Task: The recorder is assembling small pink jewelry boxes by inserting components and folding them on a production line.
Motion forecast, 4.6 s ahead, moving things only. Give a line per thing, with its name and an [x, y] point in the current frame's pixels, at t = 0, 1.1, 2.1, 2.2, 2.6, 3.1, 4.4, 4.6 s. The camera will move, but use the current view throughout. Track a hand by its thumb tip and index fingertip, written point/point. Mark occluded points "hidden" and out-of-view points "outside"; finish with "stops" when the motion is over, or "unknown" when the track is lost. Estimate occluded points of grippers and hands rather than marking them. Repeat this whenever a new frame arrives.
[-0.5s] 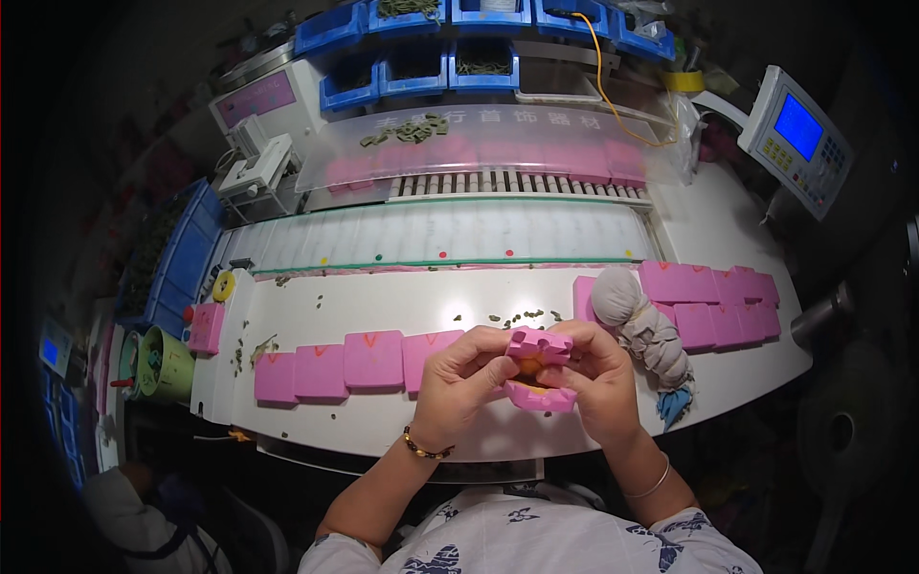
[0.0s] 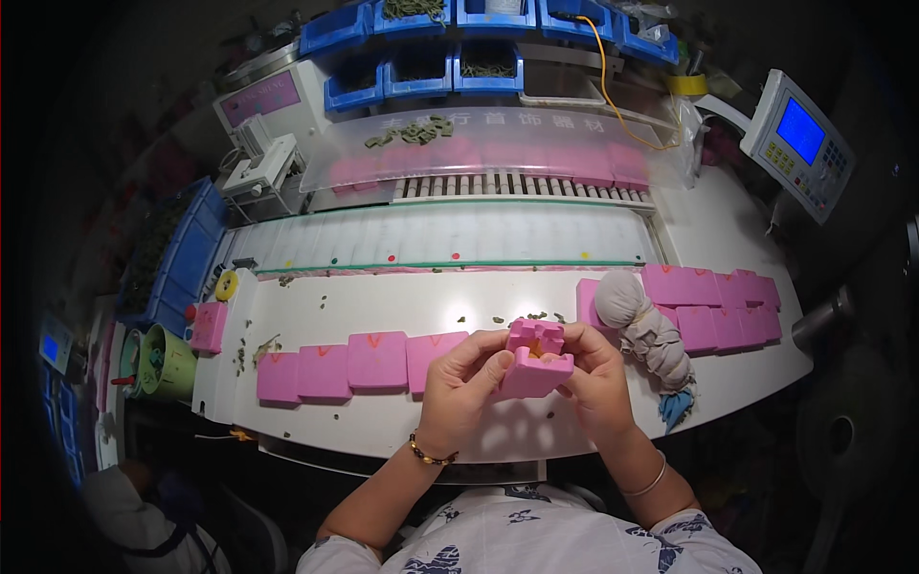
pink rubber mold: [537, 360] [527, 398] [333, 229] stops
pink rubber mold: hidden [503, 349] [515, 355] [509, 351] [448, 359] [445, 357] [465, 386] [470, 388]
green wax casting: hidden hidden hidden hidden hidden [443, 341] [457, 360] [462, 367]
small pink mold insert: hidden hidden hidden hidden hidden [442, 362] [445, 380] [451, 388]
left hand: [504, 359]/[519, 342] [502, 431]/[517, 373] [472, 317]/[462, 279] [491, 354]/[487, 315] [447, 382]/[454, 345] [424, 328]/[437, 337] [441, 326]/[457, 349] [448, 332]/[460, 355]
right hand: [546, 362]/[544, 343] [549, 409]/[529, 360] [524, 386]/[517, 325] [520, 380]/[516, 327] [482, 370]/[473, 351] [475, 397]/[462, 389] [476, 371]/[460, 329] [480, 373]/[472, 347]

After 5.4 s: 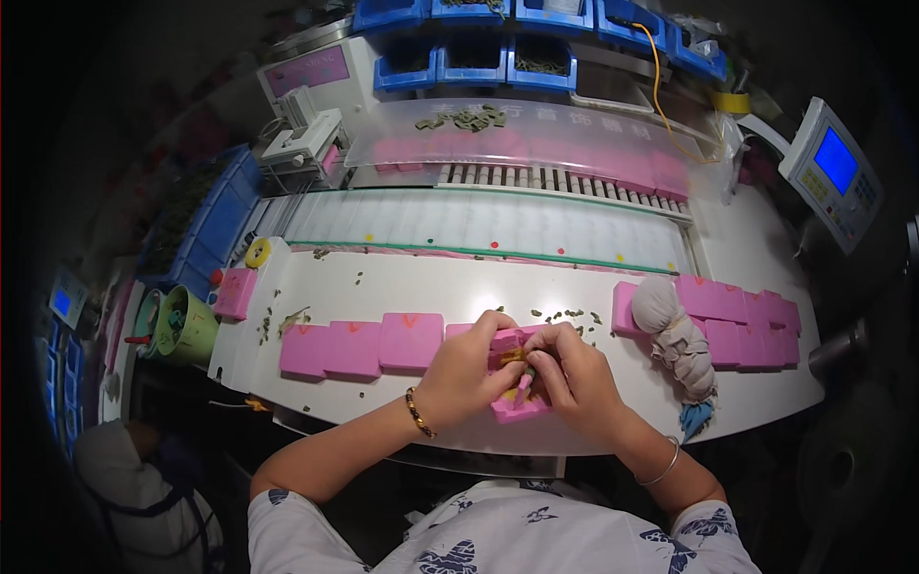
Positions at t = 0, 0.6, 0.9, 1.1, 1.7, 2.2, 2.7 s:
pink rubber mold: [515, 376] [564, 376] [562, 382] stops
green wax casting: [528, 376] [524, 457] [605, 318] [590, 326] [577, 342] [609, 308] [549, 327]
small pink mold insert: [521, 390] [524, 476] [590, 328] [569, 327] [535, 340] [453, 332] [442, 329]
left hand: [522, 365]/[512, 330] [549, 372]/[555, 341] [545, 419]/[566, 380] [544, 375]/[548, 331] [533, 349]/[537, 347] [451, 336]/[442, 325] [548, 340]/[550, 310]
right hand: [534, 357]/[535, 348] [525, 431]/[528, 417] [609, 317]/[615, 306] [595, 319]/[602, 307] [558, 350]/[559, 332] [628, 302]/[608, 292] [580, 323]/[550, 304]

